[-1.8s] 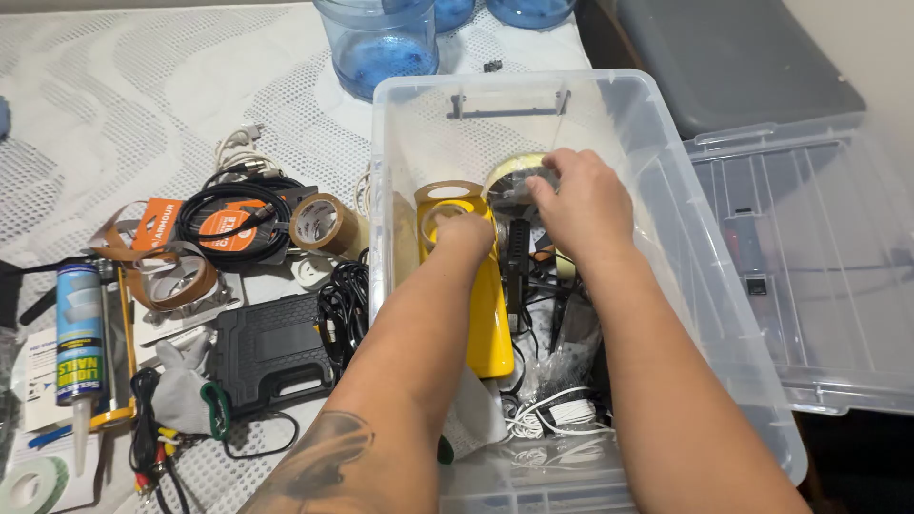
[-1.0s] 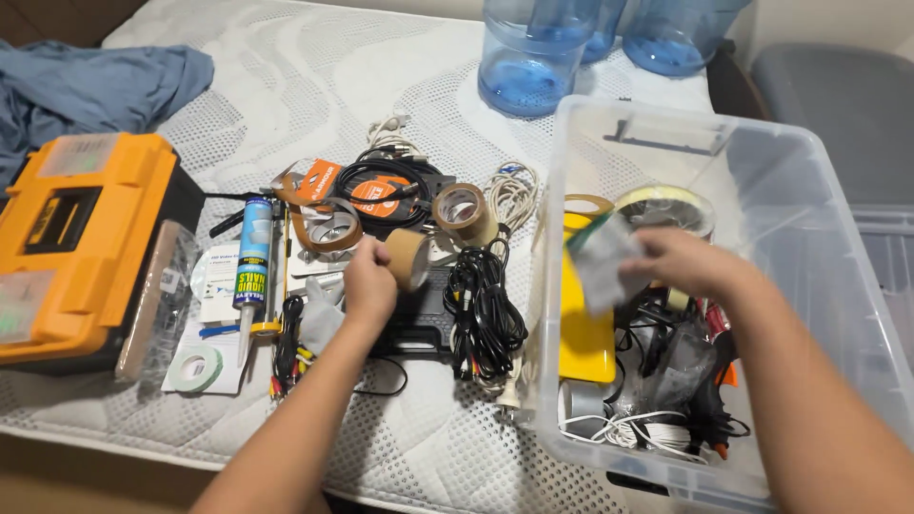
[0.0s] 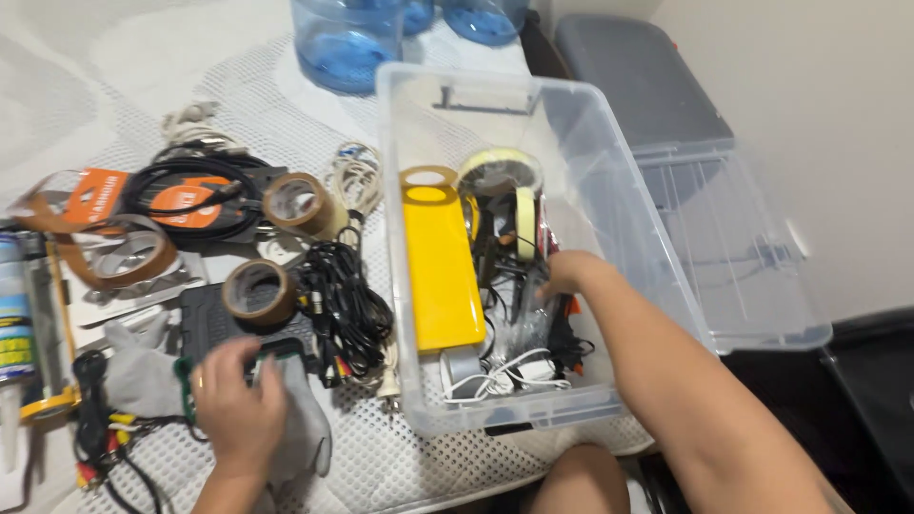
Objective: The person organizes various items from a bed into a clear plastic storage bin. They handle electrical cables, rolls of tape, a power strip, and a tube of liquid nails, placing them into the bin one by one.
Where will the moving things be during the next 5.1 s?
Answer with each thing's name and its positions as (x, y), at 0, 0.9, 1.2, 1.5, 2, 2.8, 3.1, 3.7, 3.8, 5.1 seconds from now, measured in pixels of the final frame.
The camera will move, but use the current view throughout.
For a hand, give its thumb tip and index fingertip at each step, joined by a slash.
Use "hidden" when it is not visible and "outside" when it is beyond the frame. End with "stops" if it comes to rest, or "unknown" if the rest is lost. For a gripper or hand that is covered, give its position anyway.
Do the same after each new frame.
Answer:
grey work glove with green cuff: (296, 417) (317, 441) stops
black glue gun with orange trigger: (564, 328) (554, 330) (564, 257) (580, 202) (585, 169) (509, 134) outside (213, 333) (213, 328) (200, 351)
dark item in clear bubble wrap: (527, 317) (524, 311) (518, 253) (517, 209) (491, 165) (492, 221) (576, 159) (141, 358) (151, 359) (123, 414)
bundled white extension cord: (507, 376) (507, 376) (507, 376) (507, 376) (507, 376) (507, 376) (507, 376) (507, 376) (507, 376) (555, 295)
left hand: (274, 363)/(259, 346) (525, 338)/(509, 319) (518, 263)/(507, 248) (507, 214)/(498, 192) (435, 128)/(425, 120) (440, 115)/(487, 113) outside (174, 270)/(138, 230) (176, 291)/(129, 256) (515, 280)/(510, 268)
right hand: (543, 296)/(556, 281) (548, 298)/(549, 294) (570, 216)/(579, 210) (615, 165)/(623, 165) (636, 162)/(639, 170) (565, 201)/(547, 161) (501, 233)/(487, 221) (251, 288)/(255, 276) (228, 302)/(247, 290) (568, 183)/(559, 185)

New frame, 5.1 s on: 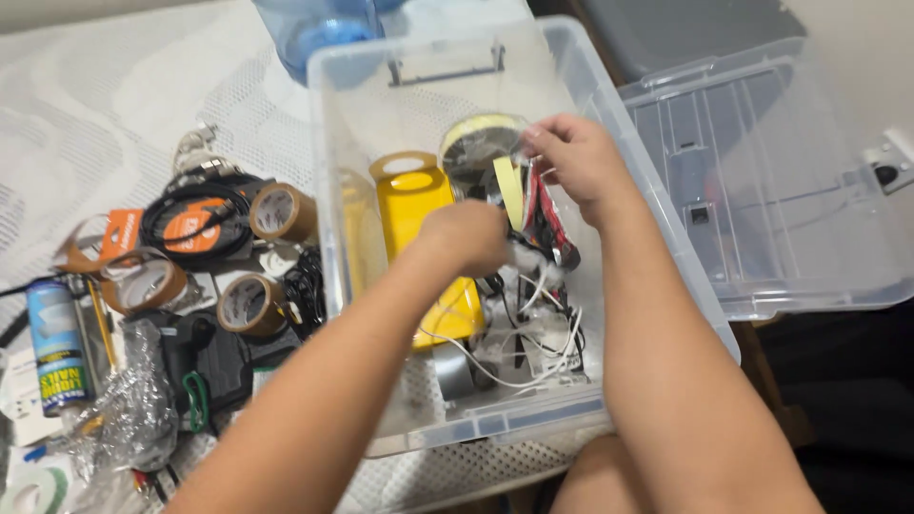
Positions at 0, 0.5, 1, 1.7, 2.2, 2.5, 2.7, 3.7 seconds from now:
bundled white extension cord: (531, 271) (497, 166) (489, 124) outside hidden hidden hidden hidden
left hand: (494, 257)/(492, 244) (432, 128)/(422, 136) (498, 165)/(493, 147) outside unknown
right hand: (529, 135)/(524, 139) (495, 151)/(489, 164) (562, 102)/(490, 112) (462, 195)/(452, 200) (489, 190)/(490, 206) (341, 190)/(337, 72) (134, 212)/(162, 220) (172, 325)/(194, 296)

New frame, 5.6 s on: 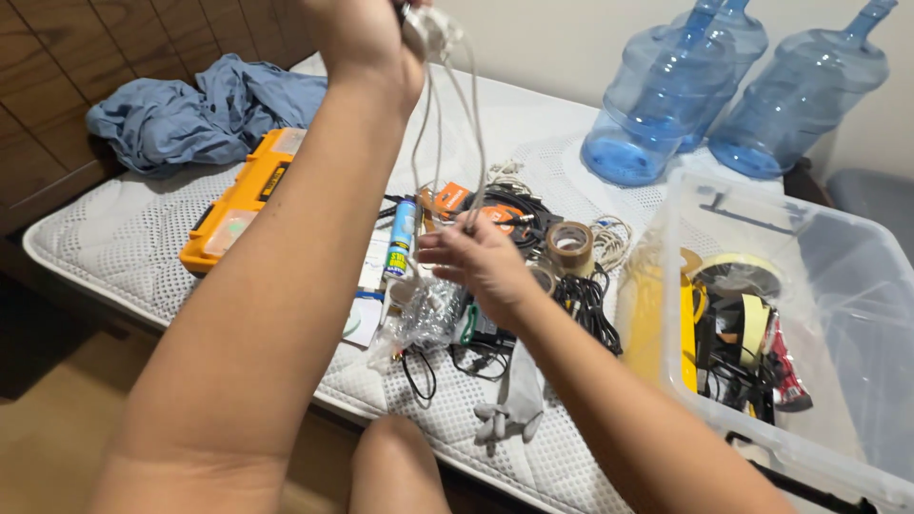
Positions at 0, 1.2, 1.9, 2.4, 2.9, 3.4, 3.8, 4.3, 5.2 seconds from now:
bundled white extension cord: (433, 36) hidden (396, 266) stops
black folding plastic bracket: hidden (714, 344) (760, 311) (730, 281) (657, 310) stops
red and white adhesive packet: (784, 364) (784, 364) (784, 364) (784, 364) (784, 364) (784, 364) (784, 364) (784, 364) outside
right hand: (446, 235)/(452, 230) (771, 312)/(782, 307) (786, 309)/(792, 308) (796, 310)/(802, 310) (801, 302)/(806, 302) (851, 298)/(851, 297) (831, 299)/(830, 301) (787, 343)/(796, 341) outside

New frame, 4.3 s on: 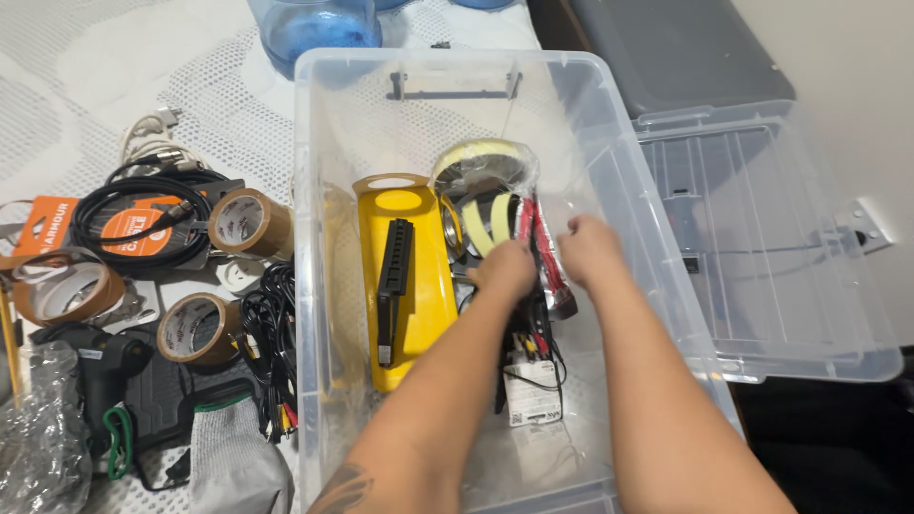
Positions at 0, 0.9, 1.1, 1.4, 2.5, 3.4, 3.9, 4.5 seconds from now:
red and white adhesive packet: hidden (460, 88) (452, 211) (431, 164) (441, 152) (116, 320) stops
red and white adhesive packet: (543, 254) (611, 85) (534, 67) (446, 166) (410, 153) (72, 361) stops
black foam tape roll with yellow backing: (493, 223) (493, 223) (493, 223) (493, 223) (493, 223) (493, 223) (511, 236) (520, 189)
left hand: (528, 260)/(527, 260) (486, 183)/(467, 146) (467, 190)/(455, 155) (435, 188)/(456, 178) (466, 207)/(444, 187) (358, 165)/(332, 123) (524, 244)/(492, 230) (518, 185)/(504, 170)
right hand: (562, 233)/(572, 223) (638, 142)/(644, 109) (550, 165)/(532, 154) (473, 215)/(460, 207) (471, 232)/(455, 215) (544, 203)/(546, 197) (584, 182)/(584, 177) (572, 185)/(617, 156)

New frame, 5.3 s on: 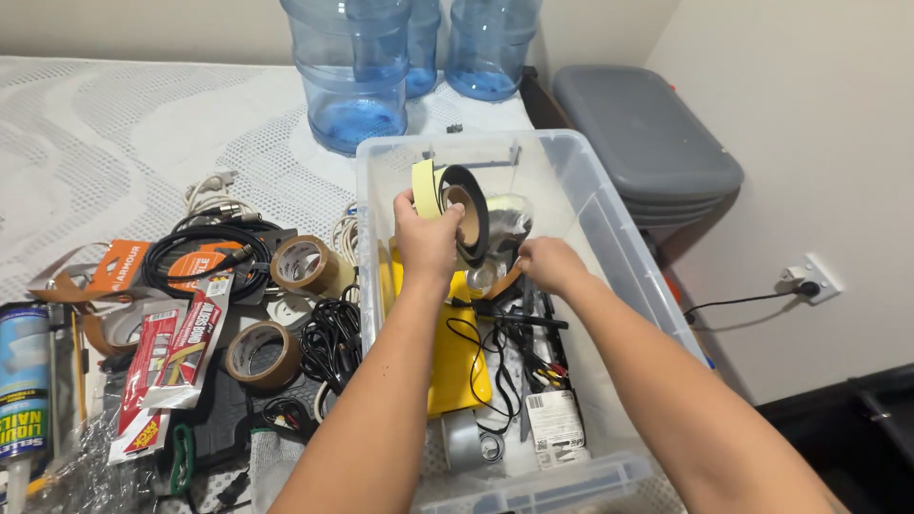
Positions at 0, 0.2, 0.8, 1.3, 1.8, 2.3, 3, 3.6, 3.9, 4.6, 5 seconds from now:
black foam tape roll with yellow backing: (451, 210) (441, 194) (413, 180) (478, 230) (113, 444) outside outside stops
brown edging strip with white backing: (504, 281) (517, 247) (533, 239) (495, 283) outside outside outside stops
thin black power cable: hidden hidden hidden hidden hidden hidden hidden (514, 359) (516, 357) (514, 322) (535, 233)
left hand: (457, 207)/(426, 193) (456, 192)/(423, 179) (447, 182)/(409, 160) (481, 225)/(470, 190) (116, 456)/(87, 395) (215, 496)/(147, 482) (486, 281)/(480, 271) (497, 363)/(498, 353) (523, 365)/(506, 345) (510, 305)/(513, 303) (494, 189)/(506, 193)
right hand: (519, 266)/(519, 256) (507, 282)/(491, 272) (532, 197)/(533, 207) (540, 210)/(534, 205) (560, 242)/(564, 245) (496, 223)/(500, 213) (522, 217)/(524, 210) (540, 223)/(541, 223) (535, 228)/(536, 229) (527, 220)/(526, 226) (546, 211)/(540, 219)

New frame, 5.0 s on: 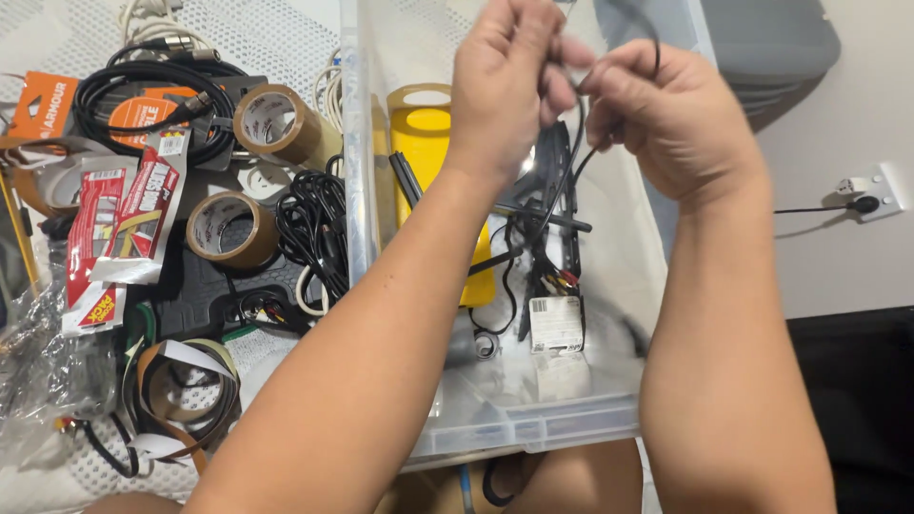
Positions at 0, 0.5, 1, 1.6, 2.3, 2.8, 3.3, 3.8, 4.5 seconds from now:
thin black power cable: (593, 93) (596, 59) (532, 73) (535, 84) (604, 96) (558, 106) (596, 97) (564, 118) (629, 109)
left hand: (542, 15)/(559, 27) (614, 136)/(586, 86) (522, 47)/(515, 20) (569, 128)/(549, 132) (584, 124)/(570, 73) (562, 42)/(551, 39) (585, 150)/(581, 104) (521, 31)/(535, 57) (575, 46)/(576, 69)
right hand: (615, 59)/(600, 75) (637, 28)/(611, 52) (588, 69)/(582, 78) (568, 94)/(554, 82) (610, 71)/(605, 57) (548, 68)/(527, 74) (632, 32)/(620, 38) (589, 46)/(581, 38) (705, 25)/(695, 48)

